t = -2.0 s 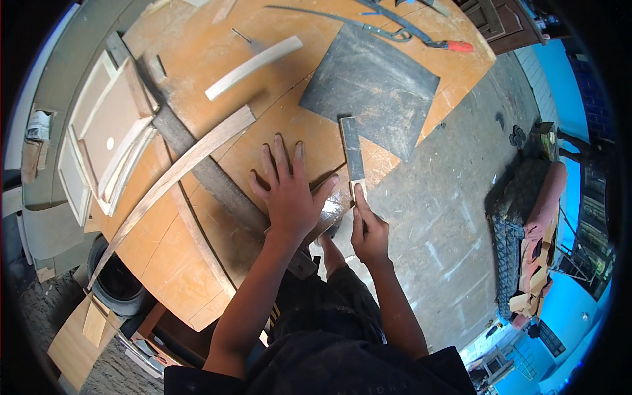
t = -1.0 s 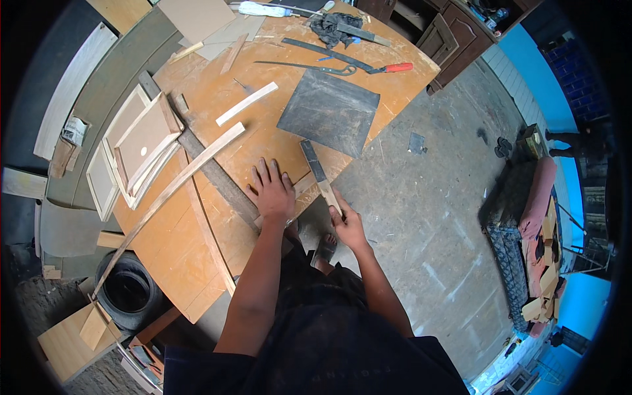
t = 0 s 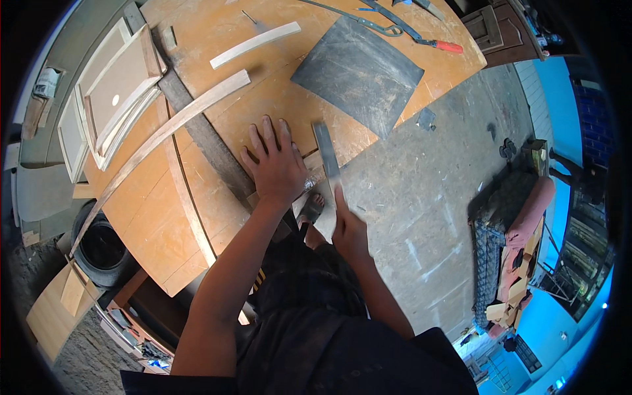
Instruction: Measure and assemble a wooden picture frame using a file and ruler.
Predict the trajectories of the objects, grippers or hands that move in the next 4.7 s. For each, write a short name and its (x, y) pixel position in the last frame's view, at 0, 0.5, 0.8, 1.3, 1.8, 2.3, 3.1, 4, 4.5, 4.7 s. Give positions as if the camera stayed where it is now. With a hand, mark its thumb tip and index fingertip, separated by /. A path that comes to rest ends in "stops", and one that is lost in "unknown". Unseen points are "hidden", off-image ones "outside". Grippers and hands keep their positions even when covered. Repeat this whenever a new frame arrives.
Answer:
wooden sanding stick file: (331, 168) (330, 136) (333, 202) (331, 171) (339, 138) (333, 126) (323, 145) (327, 133) (328, 150) (336, 202)
short flat wooden strip: (303, 165) (305, 166) (306, 166) (303, 168) (307, 166) (310, 165) (309, 167) (313, 168) stops
right hand: (331, 205)/(341, 176) (334, 186)/(335, 155) (336, 235)/(338, 205) (342, 210)/(342, 184) (344, 191)/(345, 164) (339, 184)/(339, 156) (331, 202)/(329, 170) (330, 179)/(331, 152) (334, 202)/(330, 176) (340, 232)/(337, 207)

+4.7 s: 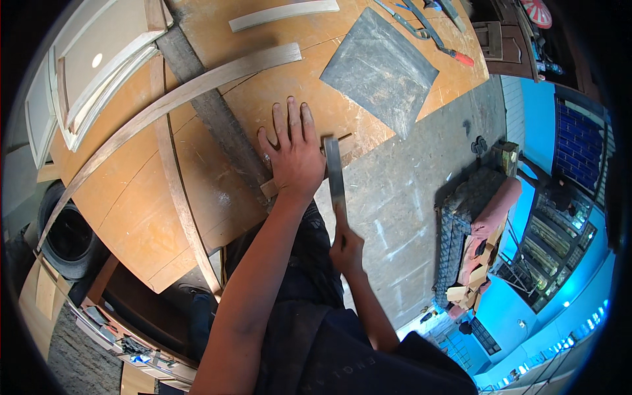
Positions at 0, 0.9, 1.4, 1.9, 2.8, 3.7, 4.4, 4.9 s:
wooden sanding stick file: (337, 190) (357, 165) (346, 128) (343, 125) (350, 134) (346, 149) (350, 127) (339, 126)
right hand: (339, 220)/(338, 195) (367, 194)/(363, 175) (363, 173)/(359, 153) (364, 173)/(357, 151) (364, 182)/(361, 160) (357, 189)/(354, 168) (364, 182)/(361, 160) (350, 175)/(348, 153)

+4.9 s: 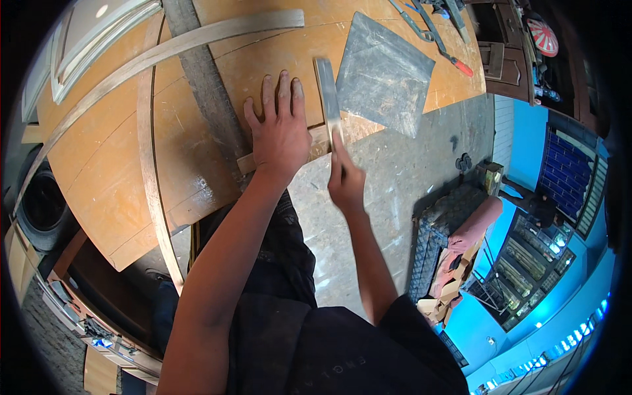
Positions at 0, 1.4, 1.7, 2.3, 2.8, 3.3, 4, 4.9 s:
wooden sanding stick file: (332, 114) (321, 105) (323, 104) (306, 193) (299, 195) (293, 184) (287, 150) (291, 163)
short flat wooden strip: (310, 137) (306, 135) (284, 145) (284, 147) (282, 149) (294, 142) stops
left hand: (297, 122)/(295, 81) (290, 112)/(286, 77) (259, 109)/(251, 84) (262, 109)/(258, 81) (256, 118)/(256, 82) (254, 119)/(252, 79) (255, 123)/(244, 82) (254, 124)/(247, 82)
right hand: (336, 166)/(336, 142) (323, 147)/(325, 122) (322, 145)/(325, 122) (310, 222)/(310, 200) (303, 225)/(302, 201) (299, 222)/(295, 198) (295, 203)/(292, 177) (298, 210)/(294, 184)

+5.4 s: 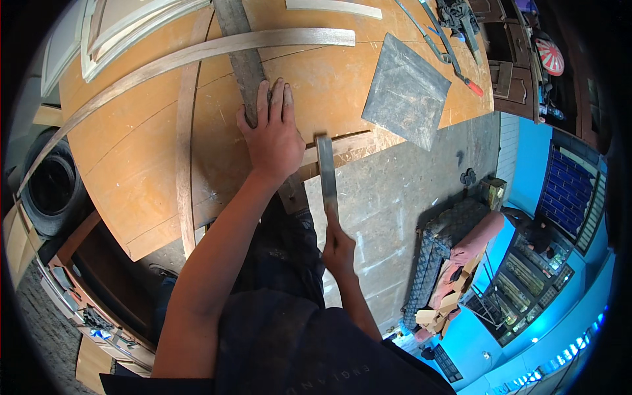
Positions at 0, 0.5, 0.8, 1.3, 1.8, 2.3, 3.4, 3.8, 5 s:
wooden sanding stick file: (329, 188) (337, 194) (338, 144) (350, 181) (363, 182) (386, 177) (566, 95) (560, 80) (539, 92)
short flat wooden strip: (316, 154) (317, 153) (316, 152) (315, 152) (319, 152) (315, 144) (497, 185) (513, 126) (473, 99)
left hand: (289, 129)/(287, 89) (285, 126)/(285, 87) (283, 128)/(284, 88) (283, 128)/(283, 91) (283, 128)/(285, 89) (282, 121)/(286, 89) (445, 186)/(490, 159) (457, 184)/(487, 141) (445, 186)/(491, 146)
right hand: (329, 223)/(328, 200) (333, 223)/(335, 201) (337, 191)/(340, 167) (347, 213)/(350, 191) (357, 209)/(365, 190) (375, 211)/(384, 193) (520, 211)/(523, 175) (516, 172)/(520, 163) (497, 163)/(501, 158)

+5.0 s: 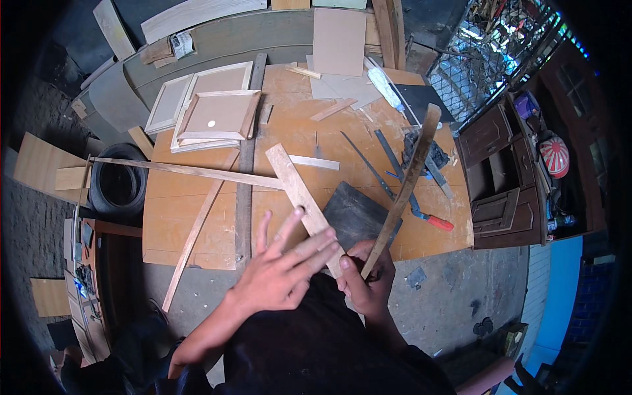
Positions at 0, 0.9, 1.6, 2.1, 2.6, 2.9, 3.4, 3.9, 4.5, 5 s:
wooden sanding stick file: (407, 190) (388, 199) (297, 238) (311, 287) (296, 262) (296, 252) (289, 264) (273, 276) (289, 253) (295, 246)
short flat wooden strip: (306, 209) (290, 222) (260, 206) (278, 265) (277, 263) (281, 242) (278, 248) stops
left hand: (299, 272)/(334, 244) (285, 274)/(310, 235) (250, 225)/(255, 219) (259, 274)/(261, 259) (266, 271)/(268, 255) (268, 252)/(273, 237) (272, 223)/(273, 206) (269, 232)/(274, 215) stops
right hand: (343, 259)/(352, 257) (324, 269)/(332, 265) (280, 276)/(287, 271) (286, 307)/(294, 307) (288, 286)/(293, 285) (289, 276)/(294, 276) (281, 291)/(290, 282) (266, 297)/(273, 281) (275, 285)/(284, 269) (279, 280)/(288, 265)

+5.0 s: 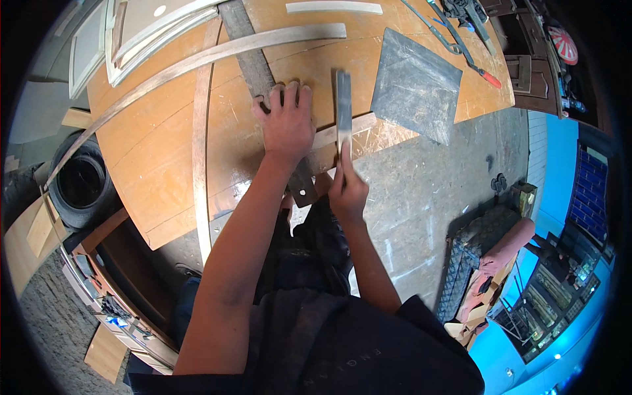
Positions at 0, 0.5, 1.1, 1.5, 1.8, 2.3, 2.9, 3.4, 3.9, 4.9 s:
wooden sanding stick file: (345, 123) (329, 168) (347, 143) (351, 142) (344, 174) (360, 153) (356, 143) (353, 143) (371, 119) (367, 158)
left hand: (304, 117)/(305, 88) (302, 118)/(303, 88) (302, 116)/(308, 91) (303, 118)/(308, 95) (304, 116)/(310, 97) (307, 116)/(313, 97) (327, 144)/(331, 107) (327, 100)/(324, 81) (331, 104)/(329, 83) unknown
right hand: (338, 175)/(345, 151) (328, 201)/(333, 178) (342, 183)/(348, 161) (348, 179)/(355, 156) (341, 195)/(350, 175) (351, 189)/(360, 169) (349, 182)/(357, 160) (347, 185)/(355, 164) (361, 157)/(373, 133) (371, 196)/(375, 172)

